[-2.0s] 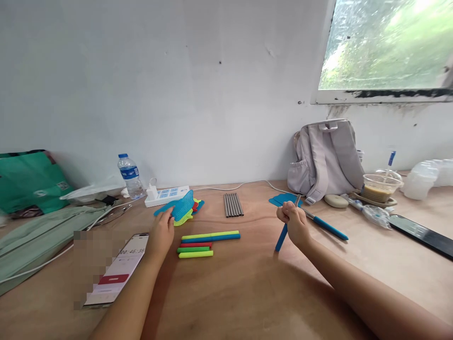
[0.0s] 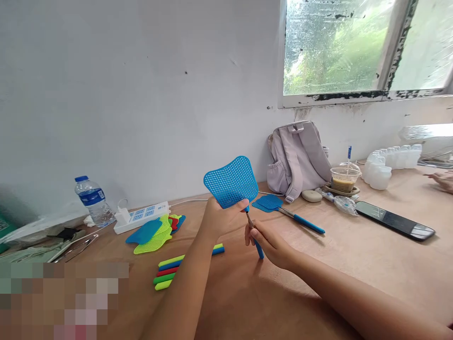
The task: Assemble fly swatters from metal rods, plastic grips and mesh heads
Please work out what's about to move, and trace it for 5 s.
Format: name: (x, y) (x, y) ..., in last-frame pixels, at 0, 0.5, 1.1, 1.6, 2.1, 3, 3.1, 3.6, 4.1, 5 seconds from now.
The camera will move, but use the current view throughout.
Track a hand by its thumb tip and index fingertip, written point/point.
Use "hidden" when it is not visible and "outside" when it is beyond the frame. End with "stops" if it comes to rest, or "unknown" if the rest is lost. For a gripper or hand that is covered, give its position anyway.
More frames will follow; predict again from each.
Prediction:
blue mesh swatter head: (231, 182) (231, 184) (225, 181) (224, 186) (225, 194) (187, 242) (189, 262) (199, 269) (262, 193) (268, 202)
metal rod with blue grip: (255, 237) (256, 240) (250, 240) (239, 249) (240, 252) (256, 238) (255, 239) (255, 240) (295, 205) (305, 221)
left hand: (248, 200)/(244, 202) (248, 205)/(243, 204) (240, 200)/(235, 203) (235, 209)/(232, 204) (238, 217)/(233, 214) (195, 225)/(183, 203) (199, 238)/(191, 229) (209, 242)/(204, 246) (163, 224)/(160, 226) (208, 260)/(216, 254)
right hand: (253, 230)/(250, 243) (253, 232)/(249, 243) (243, 229)/(240, 235) (232, 238)/(235, 243) (233, 245)/(236, 251) (238, 243)/(235, 243) (241, 246)/(239, 239) (255, 247)/(247, 241) (291, 203)/(288, 203) (228, 219)/(224, 221)

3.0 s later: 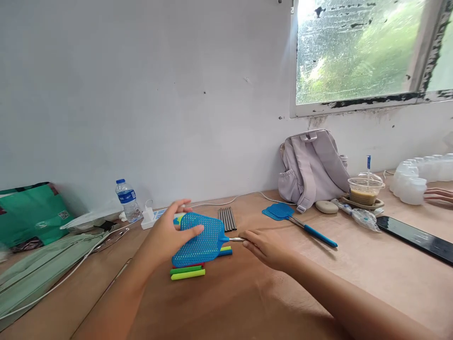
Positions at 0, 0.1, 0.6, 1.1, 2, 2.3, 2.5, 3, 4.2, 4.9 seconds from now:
blue mesh swatter head: (199, 239) (199, 257) (208, 265) (272, 200) (278, 209) stops
metal rod with blue grip: (258, 241) (258, 242) (260, 245) (305, 214) (316, 231) stops
blue plastic grip: (222, 253) (222, 253) (222, 253) (222, 253) (222, 253) (216, 256) (217, 257) (221, 256) (220, 256) (234, 265)
silver metal rod: (233, 218) (233, 218) (233, 218) (233, 218) (233, 218) (234, 219) (237, 218) (263, 215) (262, 242) (258, 249)
left hand: (205, 224)/(197, 205) (208, 236)/(202, 229) (217, 241)/(213, 245) (180, 222)/(178, 224) (217, 259)/(224, 255) (220, 258)/(226, 256) (221, 260)/(227, 258) (226, 260)/(232, 254) (225, 265)/(235, 255) (242, 270)/(248, 268)
right hand: (243, 245)/(241, 245) (246, 248)/(245, 242) (260, 252)/(253, 245) (300, 212)/(297, 212) (237, 224)/(234, 226) (237, 226)/(237, 227) (242, 224)/(242, 224) (258, 223)/(259, 229) (252, 231)/(248, 245) (242, 247)/(235, 257)

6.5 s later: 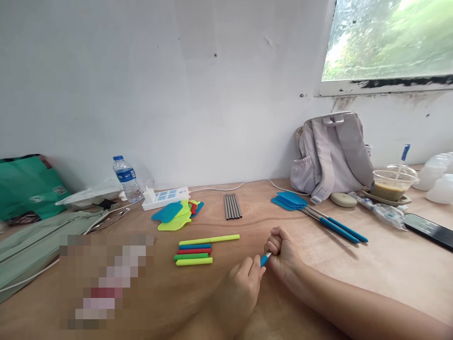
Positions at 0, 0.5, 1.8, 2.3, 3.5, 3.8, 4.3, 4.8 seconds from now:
blue mesh swatter head: (168, 212) (168, 212) (171, 212) (215, 279) (220, 246) (216, 255) (216, 257) (236, 201)
blue plastic grip: (260, 264) (266, 274) hidden (291, 249) (294, 239) (294, 243) (294, 247) (304, 222)
silver metal rod: (273, 250) (277, 235) (276, 224) (259, 256) (263, 241) (261, 248) (259, 250) (278, 214)
left hand: (262, 273)/(263, 263) (222, 225)/(221, 218) (169, 196)/(172, 200) (226, 249)/(222, 247) (217, 237)/(208, 222) (229, 248)/(224, 240) (229, 250)/(223, 243) (192, 225)/(191, 222)
right hand: (271, 229)/(282, 240) (266, 219)/(271, 231) (268, 226)/(264, 223) (255, 258)/(249, 253) (261, 245)/(256, 243) (260, 250)/(256, 249) (256, 254)/(255, 254) (278, 216)/(273, 214)

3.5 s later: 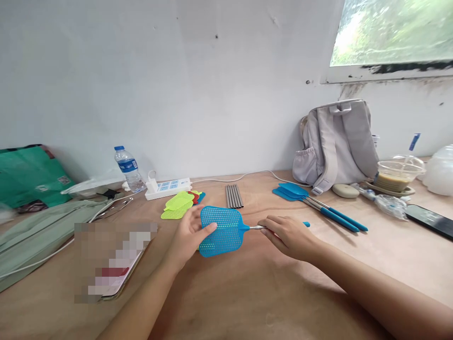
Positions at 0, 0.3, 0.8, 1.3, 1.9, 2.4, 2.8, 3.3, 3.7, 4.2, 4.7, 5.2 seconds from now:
blue mesh swatter head: (222, 231) (218, 239) (218, 241) (237, 190) (293, 187) stops
blue plastic grip: (294, 225) (294, 229) (294, 232) (305, 208) (341, 211) stops
silver metal rod: (263, 227) (261, 233) (260, 235) (278, 201) (319, 197) stops
lime yellow plastic grip: (226, 226) (226, 226) (226, 226) (226, 226) (226, 226) (226, 226) (225, 227) (245, 234) (237, 234) (238, 238) (248, 251) (255, 258)
silver metal rod: (239, 195) (239, 195) (239, 195) (239, 195) (239, 195) (239, 195) (238, 196) (255, 196) (277, 205) (280, 215) (285, 239) (292, 246)
left hand: (219, 224)/(210, 210) (230, 234)/(226, 227) (230, 236)/(224, 230) (194, 212)/(192, 210) (191, 218)/(186, 218) (200, 222)/(205, 219) (232, 238)/(237, 225) (248, 237)/(253, 225) (241, 235)/(247, 228) (243, 239)/(250, 228) (258, 254)/(258, 249) (265, 261)/(262, 259)
right hand: (261, 232)/(256, 230) (260, 236)/(256, 236) (256, 240)/(255, 240) (279, 205)/(273, 202) (313, 195)/(313, 197) (249, 211)/(241, 210) (242, 203)/(239, 204) (258, 200)/(259, 196) (262, 215)/(265, 212) (277, 204)/(267, 222) (267, 236)/(260, 231) (265, 242)/(263, 240)

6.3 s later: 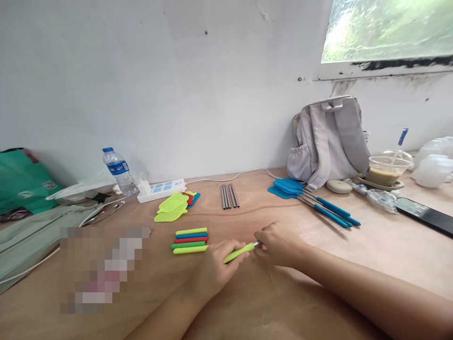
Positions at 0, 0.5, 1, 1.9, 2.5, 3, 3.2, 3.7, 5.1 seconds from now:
lime yellow plastic grip: (239, 252) (243, 256) (244, 259) (239, 242) (249, 249) (237, 251) (227, 243) (223, 250) (288, 205)
silver metal rod: (266, 240) (268, 244) (268, 249) (269, 235) (271, 231) (266, 244) (257, 241) (253, 249) (265, 212)
lime yellow mesh swatter head: (173, 204) (173, 204) (173, 204) (173, 204) (173, 204) (173, 204) (173, 204) (173, 204) (233, 262)
left hand: (245, 253)/(247, 251) (249, 257)/(250, 257) (251, 260)/(252, 264) (231, 245)/(229, 244) (237, 264)/(240, 257) (236, 255)/(238, 252) (227, 246)/(229, 251) (226, 244)/(220, 257) (235, 220)/(231, 216)
right hand: (259, 246)/(263, 247) (259, 248)/(262, 253) (256, 255)/(261, 258) (262, 243)/(259, 244) (263, 237)/(259, 238) (256, 248)/(254, 249) (258, 247)/(256, 249) (252, 253)/(253, 261) (267, 208)/(270, 211)

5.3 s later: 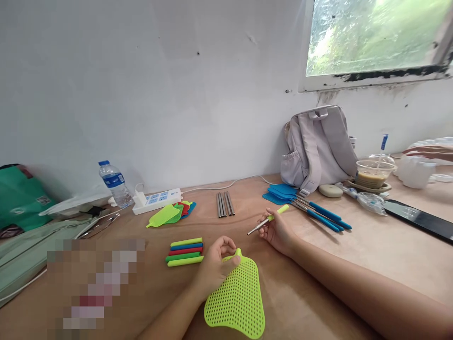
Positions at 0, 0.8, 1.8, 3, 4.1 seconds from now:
lime yellow plastic grip: (279, 212) (267, 216) (264, 216) (300, 206) (313, 212)
silver metal rod: (258, 226) (254, 244) (255, 249) (274, 198) (296, 200)
lime yellow mesh swatter head: (236, 296) (235, 308) (237, 307) (242, 187) (279, 189)
left hand: (246, 259)/(235, 252) (249, 269)/(243, 255) (252, 268)/(233, 256) (208, 236)/(211, 242) (193, 247)/(193, 254)
right hand: (263, 211)/(265, 220) (252, 224)/(256, 234) (253, 232)/(255, 239) (286, 206)/(283, 205) (245, 225)/(236, 219)

